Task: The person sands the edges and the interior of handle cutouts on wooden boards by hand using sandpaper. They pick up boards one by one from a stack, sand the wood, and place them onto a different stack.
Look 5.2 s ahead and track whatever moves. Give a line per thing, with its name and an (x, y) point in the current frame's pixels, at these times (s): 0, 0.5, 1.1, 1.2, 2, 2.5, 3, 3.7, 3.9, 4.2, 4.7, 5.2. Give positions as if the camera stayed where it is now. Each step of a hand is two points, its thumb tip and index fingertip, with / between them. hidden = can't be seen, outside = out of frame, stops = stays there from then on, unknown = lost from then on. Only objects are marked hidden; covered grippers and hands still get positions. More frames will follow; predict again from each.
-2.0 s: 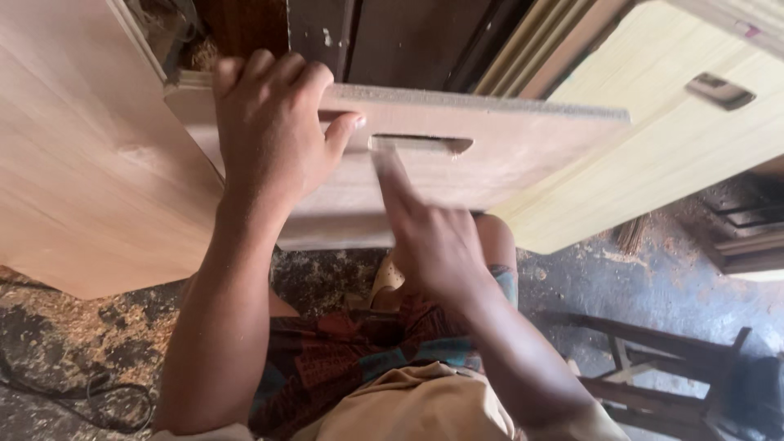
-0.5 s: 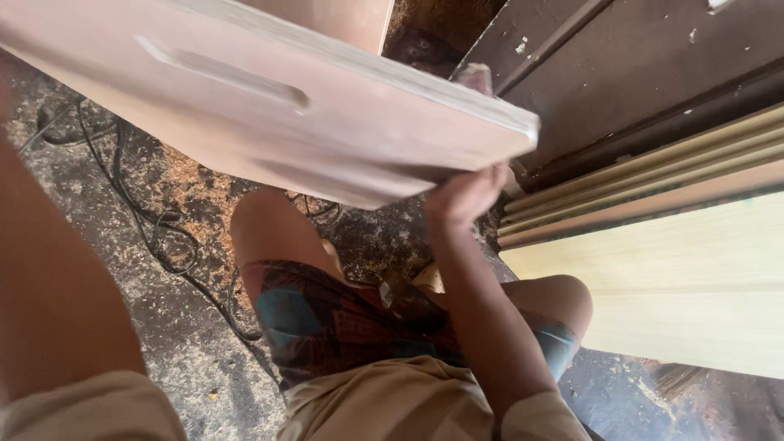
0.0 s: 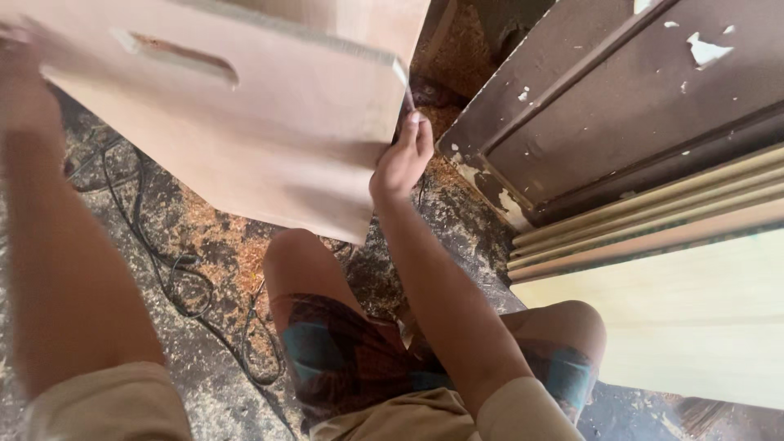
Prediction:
pinkish plywood board with handle slot: (251, 123) (384, 132) stops
pale yellow plywood board with handle slot: (680, 318) (680, 318) (680, 318) outside (766, 348) (569, 247) (642, 270) (575, 235) (563, 228) (573, 223) (580, 219) (572, 225)
folded strip of sandpaper: (409, 100) (526, 220) outside outside outside (713, 298) (718, 308) (644, 264) (635, 240) (619, 228) (612, 225) (612, 237)
left hand: (45, 57)/(13, 39) (333, 123)/(299, 83) outside outside (673, 224)/(665, 212) (436, 136)/(448, 133) (599, 136)/(611, 87) (661, 220)/(639, 170) (669, 211)/(639, 172) (676, 213)/(647, 177) (670, 216)/(634, 177) (671, 213)/(644, 183)
right hand: (417, 116)/(399, 118) (530, 229)/(523, 227) outside outside outside (728, 318)/(728, 318) (731, 326)/(721, 324) (633, 277)/(637, 290) (596, 258)/(629, 241) (581, 244)/(612, 220) (599, 256)/(610, 229) (587, 250)/(600, 231)

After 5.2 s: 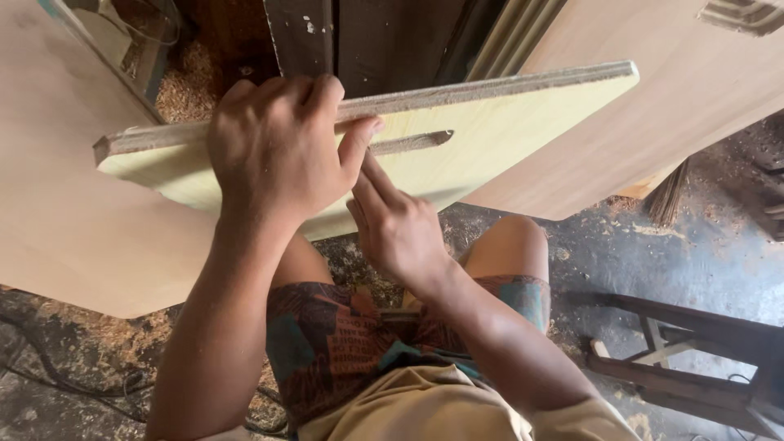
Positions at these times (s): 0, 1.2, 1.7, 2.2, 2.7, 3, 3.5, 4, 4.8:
folded strip of sandpaper: (364, 157) (372, 140) (382, 134) (407, 134) (409, 132) (374, 144) (404, 137) (425, 137) (396, 127)
left hand: (366, 106)/(319, 97) (366, 100)/(320, 109) (364, 96)/(320, 98) (371, 98)/(324, 100) (372, 104)/(329, 91) (377, 103)/(329, 105) (368, 99)/(322, 108) (363, 102)/(318, 98) (355, 89)/(314, 66)
right hand: (351, 186)/(352, 159) (378, 188)/(376, 149) (404, 169)/(383, 138) (418, 175)/(402, 141) (412, 175)/(402, 139) (390, 191)/(380, 153) (403, 170)/(407, 136) (418, 168)/(413, 134) (396, 164)/(393, 139)

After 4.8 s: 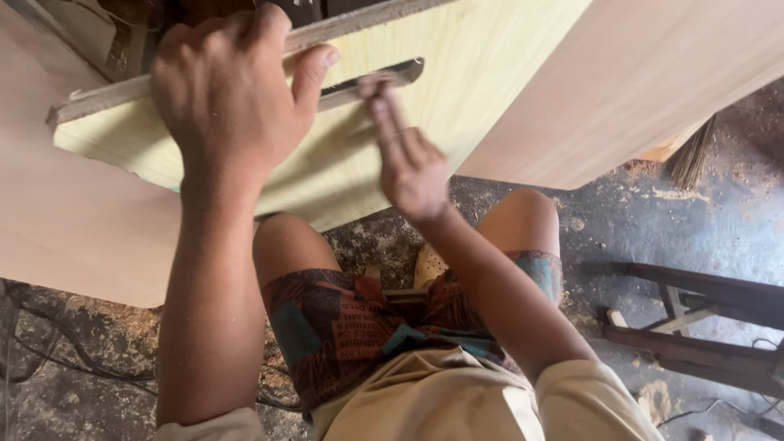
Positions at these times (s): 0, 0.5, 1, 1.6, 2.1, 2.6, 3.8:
pale yellow plywood board with handle slot: (349, 123) (347, 115) (349, 119) (372, 110) (351, 106) (365, 112) (380, 110)
folded strip of sandpaper: (376, 86) (398, 80) (379, 78) (328, 113) (326, 130) (324, 145) hidden
left hand: (319, 41)/(272, 18) (325, 44)/(277, 5) (321, 41)/(272, 1) (328, 36)/(280, 28) (320, 34)/(273, 4) (325, 42)/(281, 36) (327, 48)/(286, 43)
right hand: (380, 127)/(373, 99) (403, 123)/(395, 96) (389, 127)/(378, 94) (315, 113)/(301, 67) (302, 136)/(297, 94) (311, 146)/(301, 99) (348, 97)/(341, 88)

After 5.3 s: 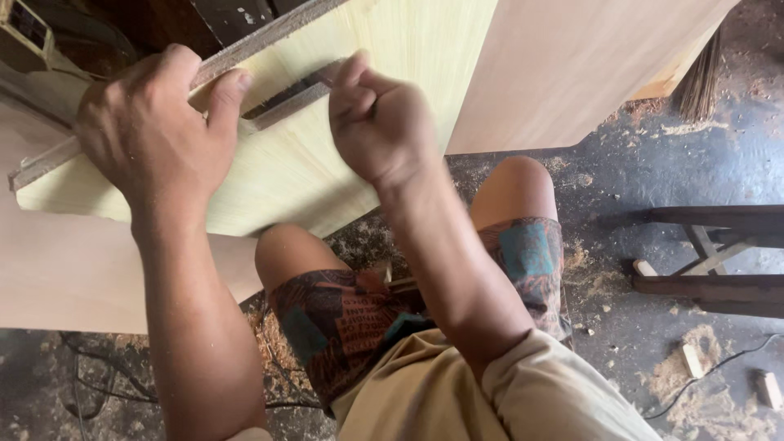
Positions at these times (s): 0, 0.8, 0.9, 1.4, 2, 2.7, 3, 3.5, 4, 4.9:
pale yellow plywood board with handle slot: (294, 141) (306, 125) (292, 138) (304, 134) (299, 137) hidden hidden (305, 137) (297, 140) (270, 164)
folded strip of sandpaper: (331, 76) (318, 97) (319, 93) (283, 134) (272, 118) hidden hidden (261, 134) (269, 135) (308, 104)
left hand: (230, 84)/(196, 100) (248, 74)/(210, 92) (246, 80)/(209, 89) (249, 80)/(209, 89) (245, 73)/(203, 81) unknown
right hand: (343, 96)/(316, 87) (330, 106)/(312, 90) (324, 91)/(306, 79) (260, 139)/(253, 124) (280, 145)/(273, 130) (268, 130)/(255, 124) (241, 172)/(234, 170) (294, 148)/(250, 129) (263, 149)/(249, 119) (331, 119)/(299, 99)

